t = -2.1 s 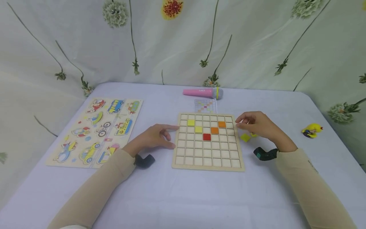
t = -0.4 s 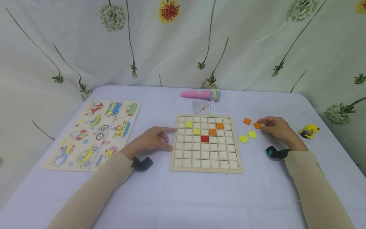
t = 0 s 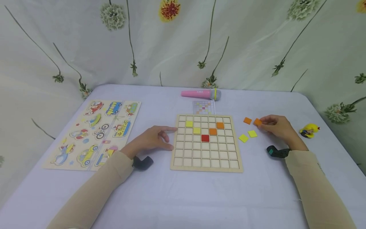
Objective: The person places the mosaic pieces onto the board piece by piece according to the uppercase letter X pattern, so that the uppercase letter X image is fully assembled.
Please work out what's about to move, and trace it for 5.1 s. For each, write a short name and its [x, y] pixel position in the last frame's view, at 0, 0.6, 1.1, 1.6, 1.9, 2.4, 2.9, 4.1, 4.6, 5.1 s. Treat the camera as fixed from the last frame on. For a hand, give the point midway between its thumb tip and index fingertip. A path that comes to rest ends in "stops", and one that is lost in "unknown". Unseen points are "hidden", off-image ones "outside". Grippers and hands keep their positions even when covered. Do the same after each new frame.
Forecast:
orange square mosaic tile: [258, 122] [253, 119] [239, 121] [225, 128] [218, 133] [207, 140] [200, 144] stops
right hand: [252, 123] [247, 120] [234, 122] [220, 129] [213, 135] [202, 142] [194, 145] [213, 136] [234, 130] [248, 131]

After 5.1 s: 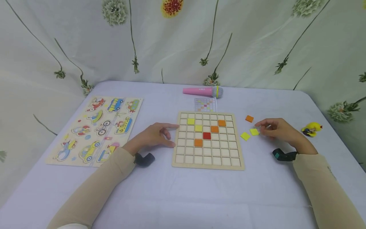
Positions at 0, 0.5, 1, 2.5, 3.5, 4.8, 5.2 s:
yellow square mosaic tile: [254, 132] [254, 132] [254, 131] [234, 136] [218, 143] stops
right hand: [250, 129] [249, 132] [249, 133] [229, 138] [213, 144] [225, 124] [242, 116]

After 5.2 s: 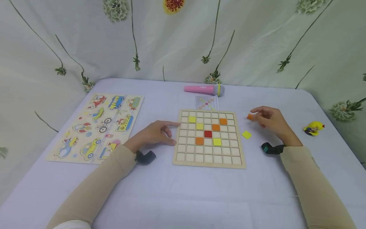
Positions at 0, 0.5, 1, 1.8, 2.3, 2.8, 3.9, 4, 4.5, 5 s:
orange square mosaic tile: [250, 117] [251, 117] [251, 117] [247, 115] [235, 116] [221, 125] [199, 144] [196, 146] [192, 148] [190, 148]
right hand: [244, 115] [248, 116] [246, 119] [241, 116] [229, 118] [216, 127] [194, 145] [192, 147] [187, 149] [186, 149]

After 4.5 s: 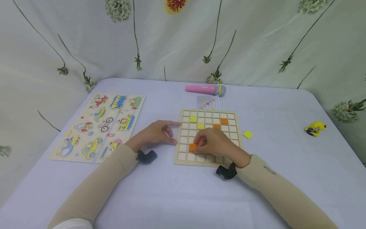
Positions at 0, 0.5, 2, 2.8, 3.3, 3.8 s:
yellow square mosaic tile: [248, 134] [248, 134] [248, 134] [248, 134] [247, 135] [239, 141]
right hand: [188, 149] [187, 149] [240, 128] [241, 133] [241, 136] [235, 143]

